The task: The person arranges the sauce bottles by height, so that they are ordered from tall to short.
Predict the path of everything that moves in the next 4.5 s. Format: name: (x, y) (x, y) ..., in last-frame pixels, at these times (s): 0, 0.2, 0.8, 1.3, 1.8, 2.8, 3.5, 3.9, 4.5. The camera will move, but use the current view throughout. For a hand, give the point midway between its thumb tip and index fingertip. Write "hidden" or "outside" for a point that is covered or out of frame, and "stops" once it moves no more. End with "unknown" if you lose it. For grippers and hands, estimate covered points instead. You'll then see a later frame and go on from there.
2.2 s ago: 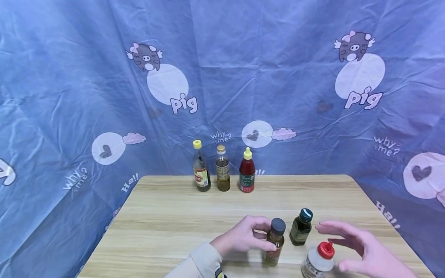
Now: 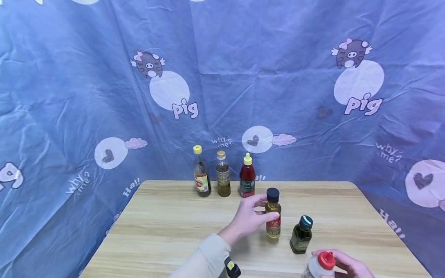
black-capped oil bottle with red label: (273, 215) (274, 209) (273, 193) (270, 187) (271, 184) stops
left hand: (282, 209) (283, 202) (282, 186) (279, 181) (279, 179) (278, 175) (277, 174) (277, 175) (283, 191)

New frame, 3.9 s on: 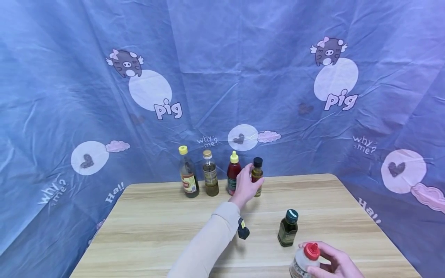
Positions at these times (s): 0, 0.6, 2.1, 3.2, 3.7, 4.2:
white squeeze bottle with red cap: (305, 262) (305, 262) (305, 262) (323, 208) (309, 179) (295, 175)
left hand: (263, 172) (269, 187) (299, 227) stops
right hand: (311, 259) (311, 259) (311, 258) (335, 203) (319, 174) (302, 169)

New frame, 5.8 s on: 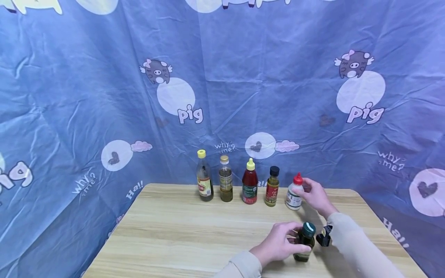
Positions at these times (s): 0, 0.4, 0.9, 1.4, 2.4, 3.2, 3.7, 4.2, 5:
small dark green bottle: (305, 242) (305, 242) (305, 242) (305, 239) (315, 216) (318, 205) (317, 202) (318, 198) (317, 197)
left hand: (316, 242) (316, 242) (316, 241) (316, 240) (327, 215) (330, 205) (327, 200) (324, 199) (319, 208)
right hand: (300, 187) (300, 186) (304, 188) (316, 203) (342, 229) (349, 234) (352, 236) (352, 239) (348, 239)

